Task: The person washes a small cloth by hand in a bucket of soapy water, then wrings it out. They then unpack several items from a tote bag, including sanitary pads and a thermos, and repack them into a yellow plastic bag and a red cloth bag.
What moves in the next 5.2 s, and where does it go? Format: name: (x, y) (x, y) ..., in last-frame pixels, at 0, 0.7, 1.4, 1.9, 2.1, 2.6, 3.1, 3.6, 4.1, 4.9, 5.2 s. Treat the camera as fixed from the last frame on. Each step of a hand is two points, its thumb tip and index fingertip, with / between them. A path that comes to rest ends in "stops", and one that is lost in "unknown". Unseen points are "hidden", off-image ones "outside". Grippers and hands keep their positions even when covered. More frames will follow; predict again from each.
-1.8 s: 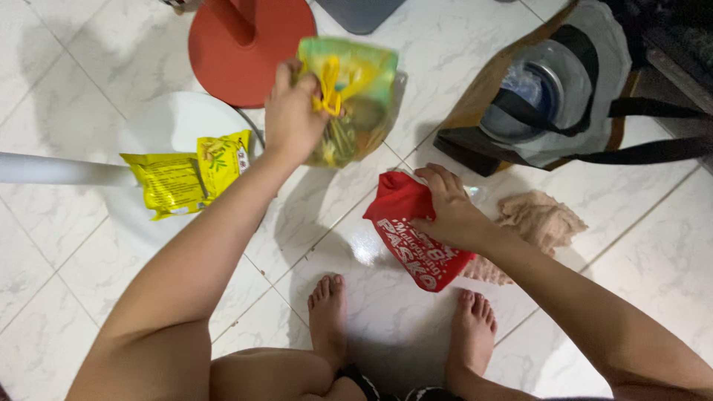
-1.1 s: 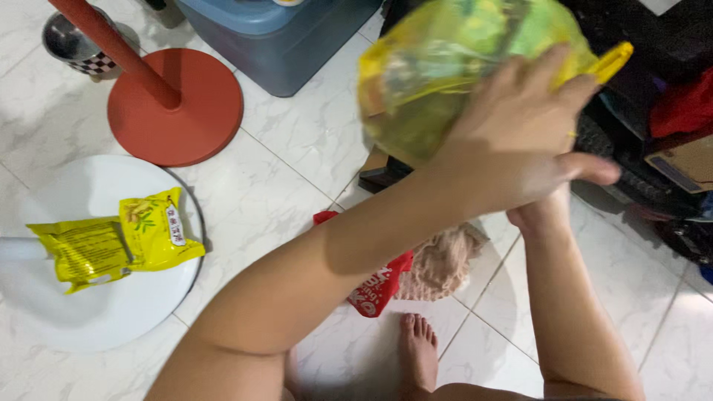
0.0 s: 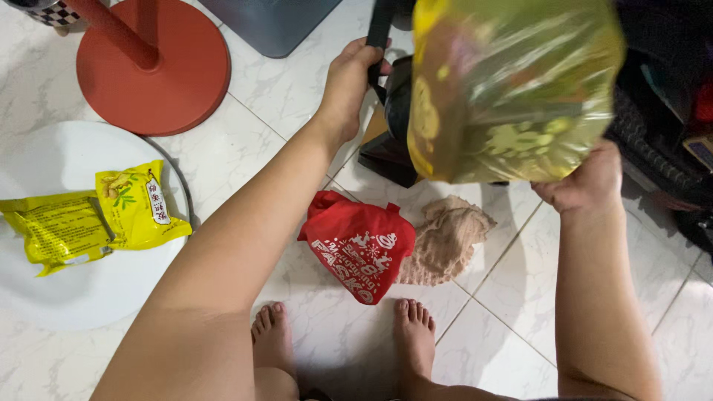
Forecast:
yellow plastic bag: (513, 89) (491, 74) (461, 136) (430, 125) (425, 125) (425, 125) (425, 125) (424, 107) (423, 118) (422, 124) (422, 124)
brown and black tote bag: (392, 128) (397, 137) (388, 147) (403, 143) (403, 143) (398, 144) (417, 139) (422, 137) (426, 131) (425, 133) (423, 124)
left hand: (377, 50)/(387, 42) (386, 56)/(395, 46) (384, 61)/(383, 64) (373, 48)/(377, 39) (369, 57)/(371, 46) (387, 45)/(386, 39) (432, 26)/outside (406, 84)/(396, 30) (387, 128)/(379, 104) (420, 121)/(390, 100) (431, 141)/(415, 101)
right hand: (575, 125)/(543, 108) (554, 121)/(546, 100) (521, 160)/(526, 128) (463, 125)/(472, 77) (475, 180)/(466, 168) (456, 204)/(457, 193) (504, 152)/(502, 146) (395, 138)/(400, 92) (407, 171)/(393, 142) (481, 125)/(486, 110) (471, 137)/(486, 81)

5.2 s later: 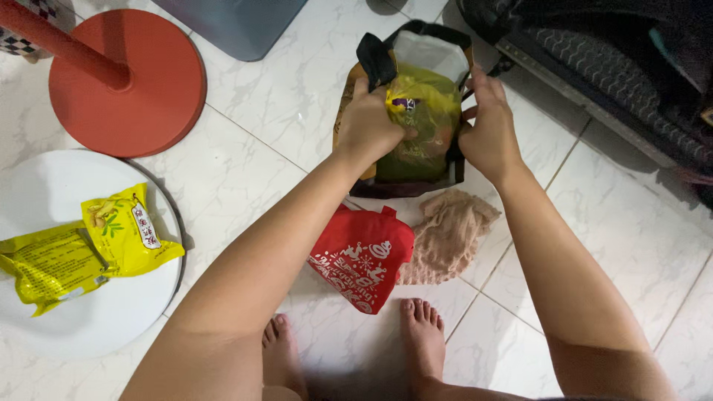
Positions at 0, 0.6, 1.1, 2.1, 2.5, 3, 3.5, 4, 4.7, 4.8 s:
red printed cloth bag: (362, 255) (362, 255) (345, 260) (539, 91) (383, 105) (369, 110) (422, 53) (398, 130) (376, 162) (377, 168)
brown and black tote bag: (407, 117) (416, 132) (404, 132) (371, 143) (381, 186) (412, 153) (386, 168) (381, 170) (367, 168) (366, 170)
left hand: (416, 136)/(396, 93) (372, 108)/(352, 68) (329, 150)/(331, 93) (337, 155)/(326, 92) (343, 151)/(342, 109) (374, 143)/(348, 98) (339, 163)/(325, 93) (336, 163)/(326, 97) (329, 184)/(325, 104) (333, 175)/(331, 99)
right hand: (460, 126)/(470, 64) (377, 268)/(375, 220) (348, 277)/(364, 214) (597, 137)/(555, 79) (418, 101)/(409, 75) (351, 128)/(393, 81) (441, 105)/(452, 55) (425, 153)/(424, 131) (381, 166)/(375, 112) (383, 173)/(372, 121)

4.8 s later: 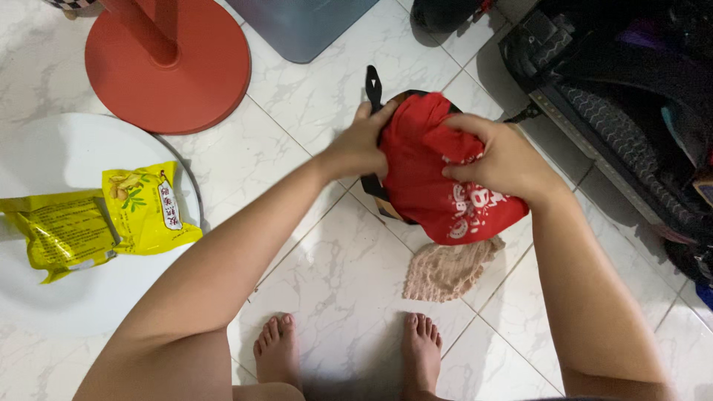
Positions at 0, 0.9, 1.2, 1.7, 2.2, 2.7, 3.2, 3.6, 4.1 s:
red printed cloth bag: (442, 170) (441, 194) (443, 191) (440, 164) (436, 135) (489, 142) (485, 136) (482, 134) (473, 131)
brown and black tote bag: (414, 173) (426, 168) (429, 169) (436, 167) (423, 152) (434, 150) (421, 148) (425, 146) (420, 143)
left hand: (384, 172)/(392, 101) (392, 115)/(405, 104) (419, 103)/(403, 101) (420, 104)/(410, 102) (373, 81)/(397, 51) (466, 182)/(479, 134) (439, 161)/(469, 135) (442, 158)/(466, 143) (448, 157)/(460, 144)
right hand: (445, 176)/(441, 127) (446, 203)/(444, 160) (460, 206)/(445, 163) (440, 127)/(446, 103) (425, 110)/(472, 98) (500, 130)/(495, 118) (481, 179)/(485, 173) (480, 170)/(494, 164) (487, 173)/(486, 165)

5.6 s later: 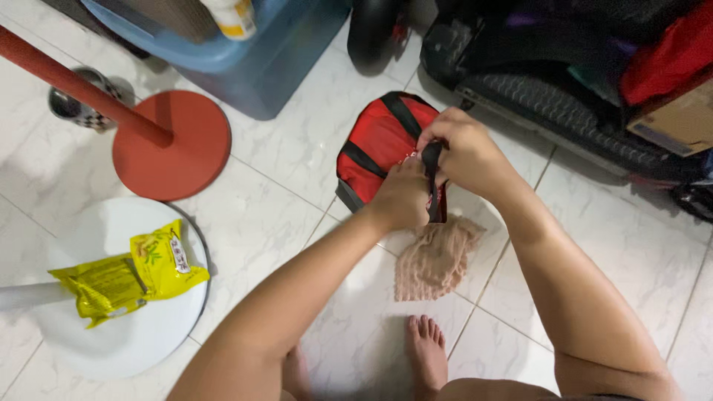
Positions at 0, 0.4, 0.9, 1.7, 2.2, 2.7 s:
red printed cloth bag: (384, 145) (412, 185) (412, 185) (412, 185) (412, 185) hidden
brown and black tote bag: (390, 162) (401, 180) (409, 194) (317, 116) (321, 107) hidden
left hand: (425, 204)/(434, 180) (443, 171)/(423, 157) (380, 146)/(380, 140) (282, 78)/(274, 58) (305, 97)/(230, 20) outside
right hand: (434, 150)/(424, 144) (437, 140)/(429, 134) (423, 143)/(421, 128) (417, 155)/(411, 130) (375, 183)/(373, 142) outside

